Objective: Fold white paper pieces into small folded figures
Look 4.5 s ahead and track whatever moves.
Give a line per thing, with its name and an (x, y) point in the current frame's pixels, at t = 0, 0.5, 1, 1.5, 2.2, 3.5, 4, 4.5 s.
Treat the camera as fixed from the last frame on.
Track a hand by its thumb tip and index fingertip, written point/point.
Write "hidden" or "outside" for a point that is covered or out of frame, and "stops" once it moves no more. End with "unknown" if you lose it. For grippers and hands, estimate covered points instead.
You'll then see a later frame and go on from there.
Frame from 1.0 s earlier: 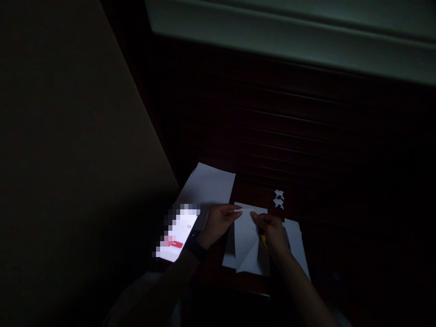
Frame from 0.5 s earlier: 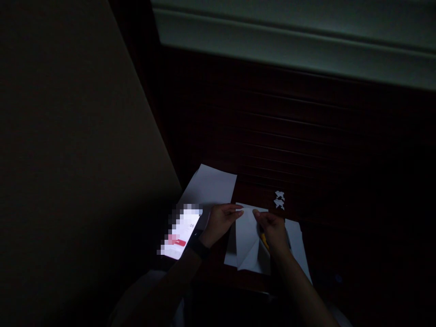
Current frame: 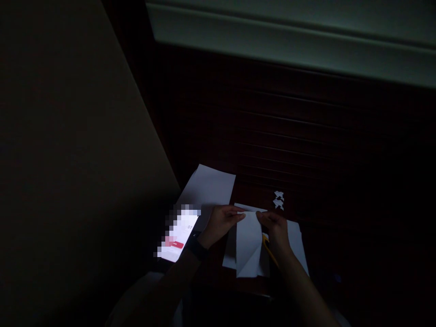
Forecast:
creased white paper piece: (248, 242) (244, 227) (244, 243) (246, 243) (246, 240) (242, 255) (239, 241) (241, 252)
left hand: (244, 215)/(245, 211) (237, 206)/(237, 203) (239, 211)/(240, 210) (243, 218)/(243, 217) (243, 220)/(244, 211) (244, 242)/(243, 240) (240, 231)/(239, 230) (243, 236)/(243, 236)
right hand: (259, 214)/(258, 220) (254, 216)/(252, 224) (248, 227)/(251, 237) (247, 231)/(251, 240) (252, 230)/(258, 240) (253, 242)/(263, 251) (268, 223)/(264, 224) (254, 237)/(247, 241)

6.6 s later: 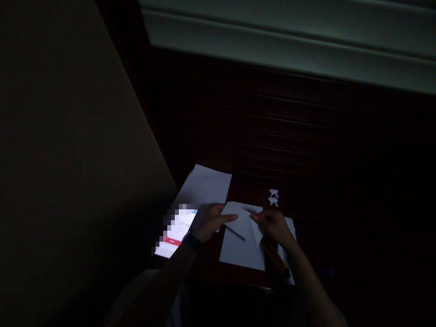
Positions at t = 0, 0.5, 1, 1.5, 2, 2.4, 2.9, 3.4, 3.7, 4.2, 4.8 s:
creased white paper piece: (243, 223) (239, 240) (244, 286) (247, 301) (243, 308) (242, 298) outside (247, 314) (246, 304) (241, 317) outside
left hand: (238, 216)/(238, 212) (227, 226)/(229, 223) (235, 257)/(232, 244) (238, 303)/(237, 287) (232, 312)/(233, 296) (232, 314)/(230, 292) outside outside outside (231, 326)/(230, 291) outside/(235, 295)
right hand: (255, 216)/(256, 222) (254, 239)/(259, 250) (257, 281)/(258, 276) (266, 302)/(260, 302) (265, 319)/(259, 305) (264, 316)/(261, 291) (264, 326)/(259, 311) outside/(257, 324) (265, 312)/(259, 309) (261, 322)/(259, 304) (263, 322)/(258, 299)

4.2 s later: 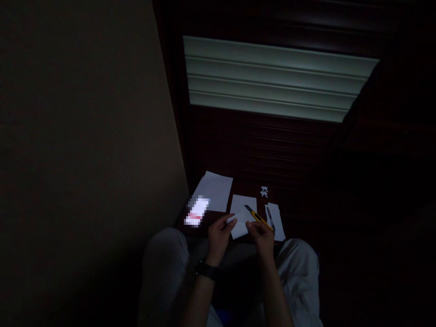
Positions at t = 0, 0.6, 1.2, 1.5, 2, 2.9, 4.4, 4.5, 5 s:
creased white paper piece: (240, 224) (241, 230) (239, 235) (239, 236) (240, 237) (240, 240) (244, 235) stops
left hand: (236, 221)/(235, 214) (238, 222)/(237, 215) (238, 222)/(239, 219) (239, 222)/(240, 218) (240, 223)/(240, 218) (241, 227)/(242, 224) (241, 225)/(240, 220) stops

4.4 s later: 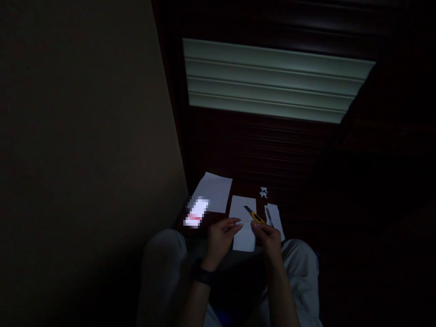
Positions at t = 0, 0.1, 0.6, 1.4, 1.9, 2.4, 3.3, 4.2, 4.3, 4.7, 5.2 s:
creased white paper piece: (244, 236) (244, 236) (245, 238) (246, 243) (242, 239) (244, 239) (241, 237) (241, 235) (240, 234) (237, 246) (233, 251)
left hand: (242, 226)/(240, 220) (241, 226)/(240, 221) (242, 227)/(240, 221) (245, 231)/(246, 229) (240, 225)/(242, 224) (241, 225)/(242, 224) (237, 224)/(238, 223) (234, 223)/(235, 221) (233, 222)/(234, 221) (237, 227)/(239, 229) (235, 226)/(235, 233)
right hand: (255, 225)/(252, 228) (255, 225)/(252, 229) (255, 225)/(253, 227) (253, 228)/(252, 231) (252, 225)/(251, 234) (255, 225)/(253, 226) (250, 227)/(254, 239) (251, 227)/(253, 238) (251, 227)/(253, 239) (246, 234)/(250, 246) (245, 239)/(249, 253)

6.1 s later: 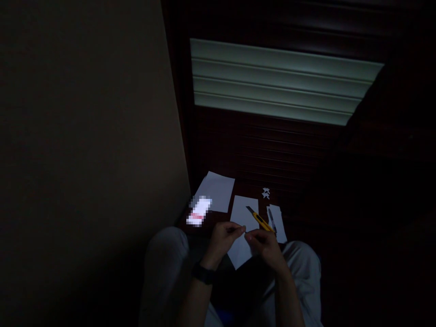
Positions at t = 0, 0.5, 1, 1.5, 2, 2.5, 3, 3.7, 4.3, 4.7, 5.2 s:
creased white paper piece: (238, 250) (236, 247) (235, 240) (241, 241) (251, 249) (257, 242) (243, 232) (246, 223) (248, 224) (248, 227) (249, 234)
left hand: (245, 228)/(246, 231) (239, 224)/(239, 227) (234, 221)/(234, 222) (244, 226)/(244, 226) (248, 238)/(250, 241) (244, 232)/(248, 232) (236, 224)/(237, 227) (236, 221)/(236, 213) (240, 226)/(240, 215) (239, 223)/(241, 218) (245, 229)/(245, 229)
right hand: (248, 235)/(246, 240) (250, 240)/(247, 244) (258, 241)/(254, 246) (252, 231)/(251, 238) (253, 232)/(254, 236) (263, 228)/(263, 232) (270, 226)/(268, 231) (256, 233)/(259, 216) (259, 229)/(260, 216) (257, 227)/(258, 220) (253, 229)/(253, 223)

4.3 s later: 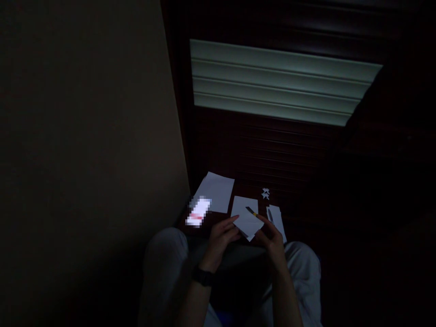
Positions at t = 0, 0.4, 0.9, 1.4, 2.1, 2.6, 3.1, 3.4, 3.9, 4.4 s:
creased white paper piece: (248, 224) (247, 228) (249, 235) (248, 238) (245, 242) (244, 246) (232, 233) (236, 233) (250, 224) (243, 236)
left hand: (239, 227)/(239, 216) (238, 224)/(241, 219) (244, 230)/(245, 230) (236, 225)/(242, 221) (245, 228)/(244, 228) (245, 228)/(245, 231) (227, 218)/(228, 220) (228, 218)/(230, 221) (232, 217)/(236, 219) (238, 233)/(240, 223)
right hand: (258, 230)/(260, 216) (257, 228)/(257, 221) (253, 230)/(252, 224) (259, 231)/(256, 226) (253, 230)/(252, 233) (250, 231)/(250, 235) (258, 230)/(257, 231) (251, 239)/(249, 222) (254, 228)/(251, 228) (252, 230)/(250, 230)

